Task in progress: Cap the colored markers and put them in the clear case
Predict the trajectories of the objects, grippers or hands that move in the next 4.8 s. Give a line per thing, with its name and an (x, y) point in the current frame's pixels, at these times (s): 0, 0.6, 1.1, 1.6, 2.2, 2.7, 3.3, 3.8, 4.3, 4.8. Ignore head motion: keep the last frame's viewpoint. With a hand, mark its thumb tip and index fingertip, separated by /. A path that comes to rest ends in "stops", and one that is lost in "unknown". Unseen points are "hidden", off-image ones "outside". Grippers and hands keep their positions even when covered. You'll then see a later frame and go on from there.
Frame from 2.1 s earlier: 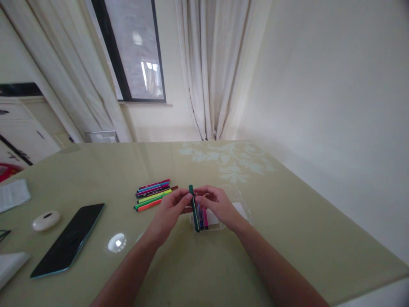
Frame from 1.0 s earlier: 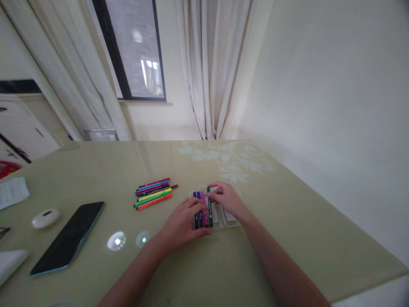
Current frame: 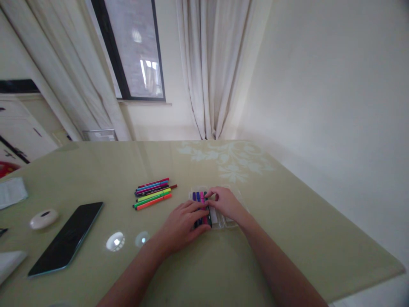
orange marker: (154, 202) (172, 202) (191, 204) (213, 199) (212, 208) stops
bright green marker: (150, 200) (150, 200) (150, 200) (150, 200) (150, 200) (150, 200) (163, 195) (192, 196) (204, 193) (217, 207)
left hand: (208, 226)/(211, 214) (173, 200)/(173, 202) (186, 189)/(186, 184) (206, 216)/(206, 211) (207, 230)/(215, 217) (208, 229)/(215, 218) (157, 198)/(157, 195) (191, 193)/(192, 200) (199, 201)/(204, 200) (213, 232)/(222, 213)
right hand: (207, 202)/(205, 199) (210, 189)/(208, 192) (196, 194)/(193, 198) (210, 192)/(209, 181) (209, 201)/(208, 193) (209, 201)/(210, 196) (213, 190)/(211, 190) (201, 191)/(196, 192) (209, 184)/(208, 186) (214, 194)/(212, 190)

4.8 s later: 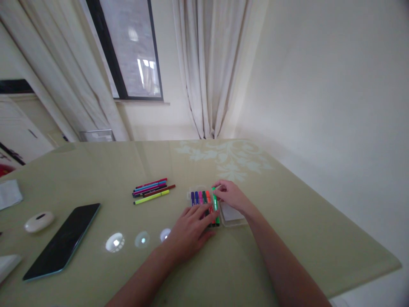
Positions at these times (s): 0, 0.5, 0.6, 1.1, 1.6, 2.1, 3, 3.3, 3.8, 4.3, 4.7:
bright green marker: (215, 206) (213, 207) (212, 207) (204, 211) (199, 214) stops
yellow marker: (151, 197) (151, 197) (151, 197) (153, 197) (178, 186) (198, 200) (208, 209) (207, 210) (206, 212) (205, 207) (205, 207)
clear plastic marker case: (218, 211) (215, 209) (214, 209) (208, 211) (202, 211) stops
left hand: (212, 231)/(221, 213) (208, 225)/(217, 212) (208, 225)/(216, 212) (168, 194)/(170, 190) (174, 189)/(177, 190) (191, 197)/(196, 198) (207, 232)/(206, 201) (207, 232)/(207, 205) (206, 232)/(208, 213) (207, 230)/(211, 224) (180, 198)/(183, 194)
right hand: (213, 193)/(211, 189) (211, 201)/(208, 191) (210, 201)/(208, 192) (204, 206)/(201, 197) (196, 195)/(194, 193) (203, 186)/(199, 191) (205, 194)/(204, 191) (202, 196)/(202, 191) (202, 201)/(200, 201) (202, 198)/(201, 199) (202, 195)/(202, 198)

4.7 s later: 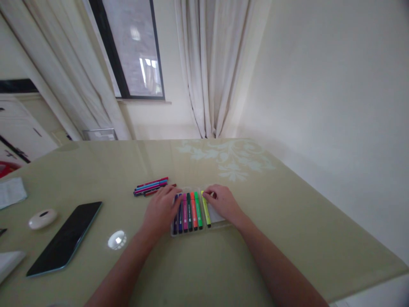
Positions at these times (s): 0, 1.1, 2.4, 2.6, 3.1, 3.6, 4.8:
brown marker: (160, 190) (207, 193) (211, 209) stops
black marker: hidden (148, 190) (148, 190) (148, 190) (166, 189) (165, 192) (202, 194)
left hand: (181, 197)/(184, 193) (203, 206)/(203, 202) (212, 229)/(214, 211) (174, 192)/(175, 189) (163, 191)/(165, 191) (166, 192)/(164, 190) (193, 209)/(202, 208)
right hand: (203, 195)/(203, 197) (208, 181)/(207, 178) (209, 199)/(206, 200) (209, 192)/(207, 195) (210, 186)/(208, 189) (205, 188)/(203, 192) (202, 185)/(203, 191)

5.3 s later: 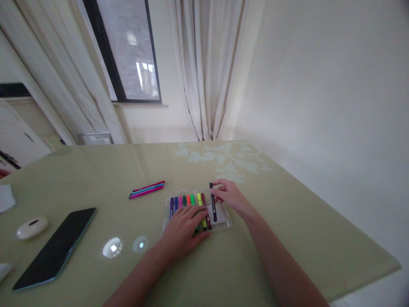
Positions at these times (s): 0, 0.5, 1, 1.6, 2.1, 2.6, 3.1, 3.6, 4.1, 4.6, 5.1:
black marker: (213, 202) (208, 210) (208, 210) (207, 202) stops
magenta marker: (146, 193) (146, 193) (146, 193) (155, 189) (161, 193) (184, 203) (194, 199) (201, 194) (218, 197) (213, 204) (211, 203)
left hand: (206, 233)/(210, 214) (203, 232)/(206, 213) (204, 230)/(210, 215) (148, 196)/(150, 189) (160, 195)/(159, 195) (191, 201)/(192, 199) (192, 204)/(194, 200) (195, 207)/(200, 202) (208, 231)/(214, 217) (206, 231)/(215, 220) (201, 233)/(219, 221)
right hand: (211, 190)/(211, 186) (207, 199)/(204, 194) (207, 202)/(204, 202) (208, 193)/(206, 196) (204, 193)/(202, 196) (193, 195)/(191, 197) (206, 184)/(202, 184) (208, 183)/(205, 180) (215, 184)/(211, 180) (210, 193)/(206, 190) (210, 197)/(207, 196)

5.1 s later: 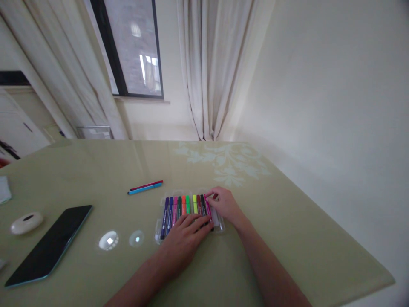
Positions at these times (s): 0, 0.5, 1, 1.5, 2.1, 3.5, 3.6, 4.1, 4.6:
light blue marker: (145, 189) (145, 189) (145, 189) (152, 186) (160, 194) (216, 199) (213, 202) (208, 209) (208, 209)
left hand: (197, 235)/(215, 224) (197, 235)/(215, 224) (199, 225)/(206, 210) (147, 196)/(144, 187) (156, 198)/(155, 198) (203, 236)/(213, 220) (203, 235)/(211, 220) (202, 235)/(211, 217) (201, 234)/(212, 216)
right hand: (208, 199)/(205, 197) (208, 198)/(205, 196) (208, 199)/(207, 200) (208, 198)/(207, 199) (202, 196)/(201, 199) (216, 185)/(213, 184) (214, 190)/(210, 185) (210, 200)/(206, 191) (208, 197)/(206, 192)

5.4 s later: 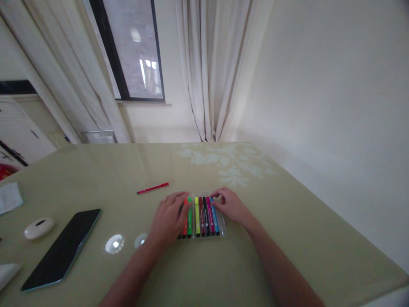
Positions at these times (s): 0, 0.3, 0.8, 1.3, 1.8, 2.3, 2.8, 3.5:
red marker: (153, 188) (161, 192) (202, 198) (219, 207) (213, 214) stops
left hand: (187, 205)/(189, 195) (153, 195)/(153, 194) (197, 210)/(200, 207) (211, 237)/(219, 224) (206, 234)/(218, 220) (205, 234)/(220, 221) (200, 234)/(219, 222) (199, 235)/(218, 221)
right hand: (213, 203)/(211, 199) (212, 198)/(210, 197) (203, 195)/(202, 198) (217, 194)/(215, 189) (212, 201)/(209, 198) stops

